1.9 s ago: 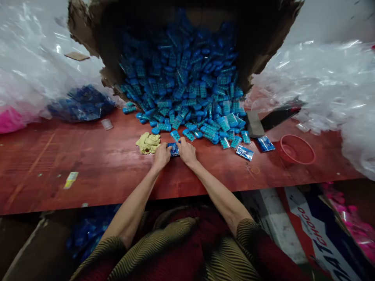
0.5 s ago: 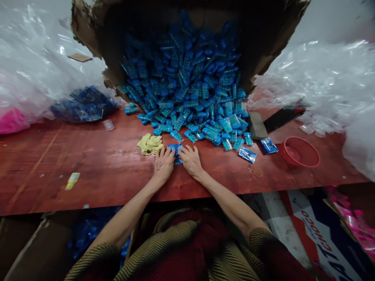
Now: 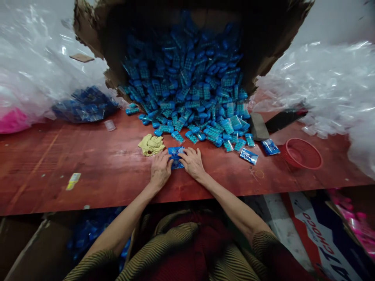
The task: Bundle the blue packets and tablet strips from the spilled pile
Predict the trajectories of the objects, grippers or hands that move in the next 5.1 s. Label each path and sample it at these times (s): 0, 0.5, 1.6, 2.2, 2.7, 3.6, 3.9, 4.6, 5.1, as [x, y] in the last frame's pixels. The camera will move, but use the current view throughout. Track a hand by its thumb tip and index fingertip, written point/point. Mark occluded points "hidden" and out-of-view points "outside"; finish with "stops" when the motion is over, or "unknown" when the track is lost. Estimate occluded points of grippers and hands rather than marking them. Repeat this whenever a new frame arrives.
blue printed sleeve: hidden hidden [177, 165] [176, 166] [178, 169] [183, 170] [184, 170] [182, 175] [180, 176]
blue tablet bottle: [178, 137] [178, 137] [178, 137] [178, 137] [178, 137] [178, 137] [178, 137] [178, 137] [197, 145]
left hand: [171, 159]/[171, 154] [149, 152]/[148, 143] [173, 172]/[172, 162] [180, 171]/[177, 172] [179, 172]/[177, 171] [182, 168]/[181, 172] [179, 171]/[178, 172] [181, 173]/[180, 175] [178, 171]/[177, 177]
right hand: [180, 159]/[178, 155] [157, 155]/[152, 152] [182, 167]/[180, 162] [182, 172]/[177, 169] [186, 173]/[182, 165] [186, 168]/[186, 174] [190, 168]/[192, 177] [186, 168]/[185, 163] [195, 152]/[195, 143]

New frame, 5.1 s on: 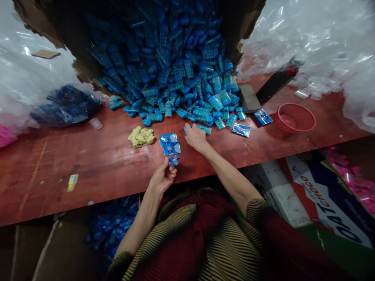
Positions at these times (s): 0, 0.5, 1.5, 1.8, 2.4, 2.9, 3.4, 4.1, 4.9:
blue printed sleeve: [173, 160] [174, 159] [173, 159] [172, 159] [171, 158] [168, 157] [165, 157] [169, 155] [176, 162]
blue tablet bottle: [187, 129] [192, 136] [189, 151] [189, 151] [188, 151] [184, 155] [178, 160] [179, 162] [179, 165]
left hand: [170, 156]/[170, 162] [171, 157]/[171, 163] [166, 158]/[172, 164] [164, 158]/[171, 163] [164, 158]/[170, 163] [166, 156]/[169, 160] [171, 156]/[171, 157] [172, 152]/[176, 156] [178, 165]/[184, 163]
right hand: [187, 135]/[186, 127] [189, 139]/[188, 130] [192, 152]/[195, 142] [192, 152]/[196, 143] [190, 156]/[196, 145] [186, 161]/[192, 150] [182, 164]/[182, 156] [182, 167]/[182, 154] [184, 180]/[175, 151]

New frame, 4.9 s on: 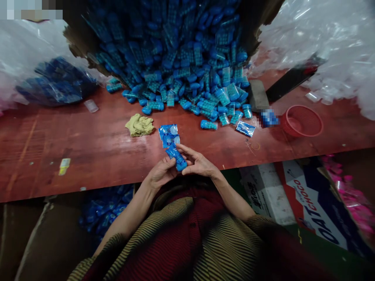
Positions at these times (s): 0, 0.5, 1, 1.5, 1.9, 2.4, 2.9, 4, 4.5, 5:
blue printed sleeve: [175, 156] [176, 152] [178, 152] [176, 157] [174, 156] [174, 156] [177, 157] [97, 189] hidden hidden
blue tablet bottle: [178, 159] [178, 153] [179, 153] [176, 157] [175, 156] [174, 156] [177, 157] [97, 189] hidden hidden
left hand: [176, 159]/[183, 157] [181, 156]/[186, 157] [184, 157]/[185, 156] [182, 160]/[185, 160] [180, 159]/[185, 162] [181, 161]/[182, 156] [183, 163]/[181, 161] [98, 188]/[96, 182] [166, 164]/[163, 154] [166, 155]/[160, 146]
right hand: [181, 176]/[174, 144] [182, 165]/[177, 145] [180, 166]/[176, 147] [181, 169]/[176, 150] [178, 169]/[175, 150] [181, 163]/[178, 145] [180, 158]/[177, 148] [170, 135]/[163, 126] [172, 135]/[172, 129] [174, 132]/[173, 133]

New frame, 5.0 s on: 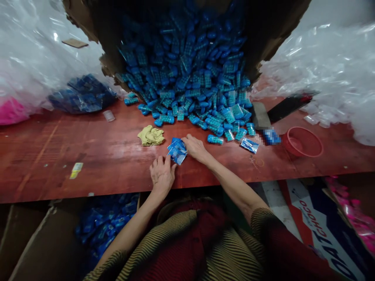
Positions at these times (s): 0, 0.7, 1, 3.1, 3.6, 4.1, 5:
stack of blue printed sleeves: [178, 151] [177, 152] [180, 151] [178, 143] [180, 145] [180, 141] [183, 144]
left hand: [175, 165]/[169, 156] [177, 160]/[172, 152] [179, 160]/[174, 150] unknown
right hand: [184, 144]/[182, 144] [184, 152]/[184, 153] [183, 150]/[182, 146] [182, 143]/[180, 143] [185, 139]/[183, 140] [186, 134]/[185, 133] [183, 161]/[184, 155]

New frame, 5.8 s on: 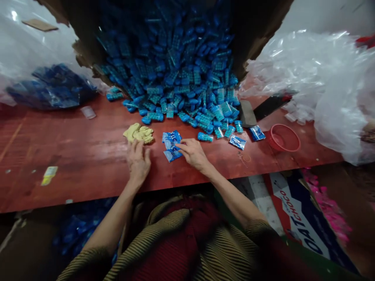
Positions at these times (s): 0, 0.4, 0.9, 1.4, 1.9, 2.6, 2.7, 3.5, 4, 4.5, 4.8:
left hand: [149, 150]/[145, 141] [170, 163]/[168, 153] [169, 162]/[168, 153] [165, 163]/[163, 153] [169, 163]/[164, 158] [169, 157]/[167, 158] [169, 156]/[167, 158] unknown
right hand: [175, 151]/[171, 147] [175, 164]/[175, 156] [177, 157]/[176, 156] [175, 156]/[176, 153] [175, 155]/[173, 152] [170, 156]/[171, 161] [170, 155]/[171, 160] [172, 150]/[176, 158] [173, 152]/[175, 158] [183, 149]/[181, 159] [185, 144]/[182, 139]

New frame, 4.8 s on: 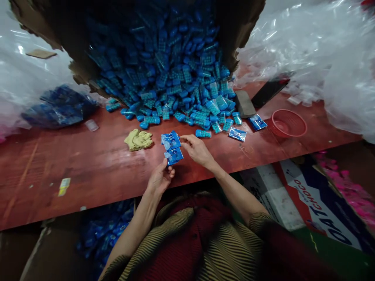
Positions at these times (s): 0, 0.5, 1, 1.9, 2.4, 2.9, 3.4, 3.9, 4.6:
blue printed sleeve: [174, 156] [171, 158] [175, 161] [173, 159] [171, 160] [171, 162] [168, 163] [163, 161] [172, 164]
blue tablet bottle: [203, 133] [203, 133] [203, 133] [194, 144] [186, 152] [185, 154] [182, 159] [171, 167] [176, 170]
left hand: [169, 157]/[168, 161] [166, 158]/[168, 160] [170, 161]/[170, 164] [166, 159]/[168, 167] [165, 159]/[169, 167] [164, 162]/[168, 169] [160, 160]/[163, 166] [167, 158]/[168, 161] [174, 167]/[180, 163]
right hand: [182, 143]/[178, 139] [177, 158]/[174, 147] [179, 161]/[175, 147] [196, 134]/[193, 136] [191, 143]/[187, 139] [191, 154]/[190, 145] [188, 163]/[188, 151] [177, 175]/[174, 169] [179, 178]/[172, 157]

